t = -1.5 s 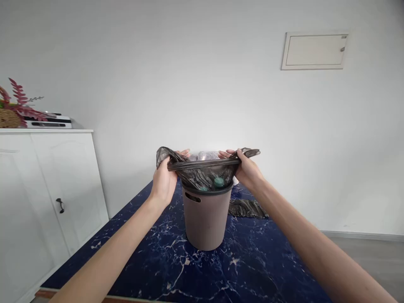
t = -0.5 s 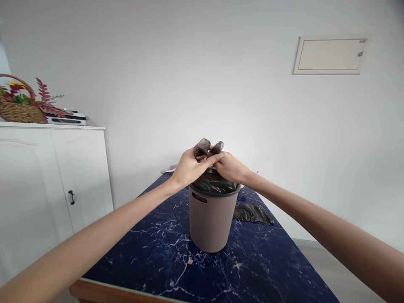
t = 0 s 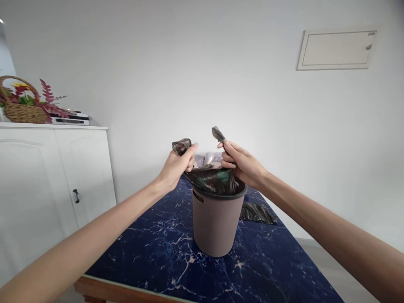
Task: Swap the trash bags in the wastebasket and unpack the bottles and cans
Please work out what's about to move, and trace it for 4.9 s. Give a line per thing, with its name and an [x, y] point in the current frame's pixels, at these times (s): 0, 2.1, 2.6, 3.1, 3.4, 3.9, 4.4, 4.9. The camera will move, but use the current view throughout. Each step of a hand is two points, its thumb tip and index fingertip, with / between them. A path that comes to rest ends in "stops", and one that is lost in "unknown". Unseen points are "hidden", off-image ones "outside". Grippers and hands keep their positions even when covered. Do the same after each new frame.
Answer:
left hand: [204, 143]/[191, 156] [207, 160]/[208, 164] [214, 151]/[212, 163] [205, 162]/[202, 170] [204, 163]/[201, 171] [219, 155]/[218, 160] [222, 174]/[214, 182] [214, 170]/[208, 171]
right hand: [222, 141]/[219, 150] [228, 156]/[219, 151] [224, 158]/[212, 160] [236, 186]/[213, 175] [239, 192]/[221, 178] [213, 179]/[219, 182] [228, 179]/[218, 168] [224, 185]/[221, 176]

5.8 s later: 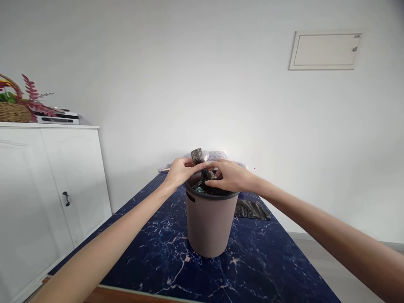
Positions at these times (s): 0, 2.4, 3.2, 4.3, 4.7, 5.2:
translucent black bag of bottles and cans: [207, 183] hidden [268, 228] [276, 225] [276, 225] [269, 224]
empty black trash bag: [252, 210] [252, 210] [252, 210] [239, 201] [243, 210] [236, 231]
left hand: [208, 164]/[203, 168] [234, 274]/[245, 259] [223, 251]/[227, 234] [239, 214]/[242, 210] [232, 223]/[232, 226] [200, 250]/[201, 260]

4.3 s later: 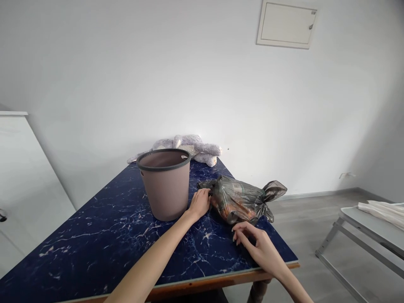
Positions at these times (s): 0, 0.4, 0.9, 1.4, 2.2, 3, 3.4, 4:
translucent black bag of bottles and cans: [239, 201] [239, 201] [232, 203] [226, 211] stops
empty black trash bag: [206, 185] [206, 195] [190, 222] [177, 232] [142, 239] [146, 249] [168, 221] [197, 187]
left hand: [210, 197]/[213, 192] [203, 206]/[204, 209] [169, 242]/[171, 250] [156, 245]/[153, 251] [143, 186]/[140, 187] [127, 197]/[129, 202] [122, 207]/[125, 205] [180, 209]/[181, 212]
right hand: [236, 231]/[233, 233] [257, 212]/[261, 196] [246, 197]/[243, 185] [248, 214]/[243, 204] [182, 224]/[180, 228] [204, 198]/[207, 212] [231, 175]/[229, 173] [235, 158]/[233, 162]

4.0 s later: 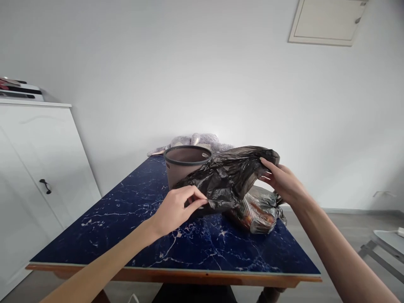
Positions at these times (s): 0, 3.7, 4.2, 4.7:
mauve plastic wastebasket: [185, 167] [190, 184] [201, 192] [171, 178]
empty black trash bag: [224, 181] hidden hidden [215, 202]
left hand: [206, 199]/[206, 203] [188, 191]/[196, 163] [196, 206]/[203, 176] [156, 178]/[154, 153]

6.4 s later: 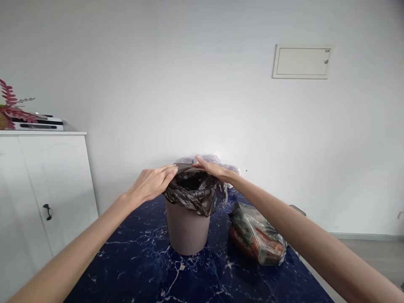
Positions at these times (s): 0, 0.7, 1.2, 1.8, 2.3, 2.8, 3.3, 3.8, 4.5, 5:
mauve plastic wastebasket: [189, 219] [189, 219] [189, 219] [204, 202] [227, 194] [228, 193] stops
empty black trash bag: [194, 190] [189, 194] [187, 196] [202, 184] [227, 178] [229, 178] stops
left hand: [176, 172]/[179, 171] [159, 192]/[159, 184] [169, 226]/[175, 226] [158, 246]/[160, 246] [156, 246]/[159, 249] [157, 244]/[158, 246] [161, 261]/[163, 259] [154, 261]/[153, 256] [157, 257]/[153, 258] [156, 258]/[152, 260]
right hand: [197, 156]/[191, 168] [204, 172]/[200, 169] [192, 204]/[192, 198] [205, 187]/[212, 185] [230, 183]/[235, 171] unknown

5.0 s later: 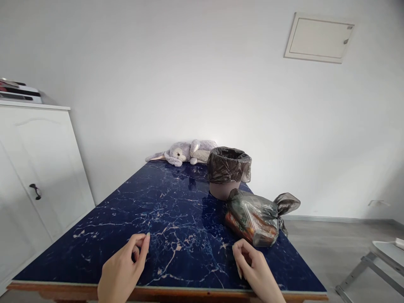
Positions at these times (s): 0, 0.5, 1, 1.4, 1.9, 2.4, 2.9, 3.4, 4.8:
translucent black bag of bottles and cans: [254, 219] [254, 219] [254, 219] [254, 219] [254, 219] [254, 219] [239, 216] [222, 218] [196, 213]
left hand: [150, 242]/[146, 243] [148, 242]/[144, 244] [146, 243]/[142, 247] [146, 243]/[142, 247] [148, 242]/[143, 248] [148, 242]/[143, 250] [150, 242]/[145, 250] [152, 241]/[147, 248] [160, 206]/[158, 210]
right hand: [232, 245]/[236, 260] [233, 244]/[236, 259] [231, 244]/[233, 256] [232, 244]/[235, 256] [231, 243]/[235, 257] [292, 223]/[293, 230] [248, 226]/[243, 217] [259, 234]/[257, 235] [229, 241]/[234, 250]

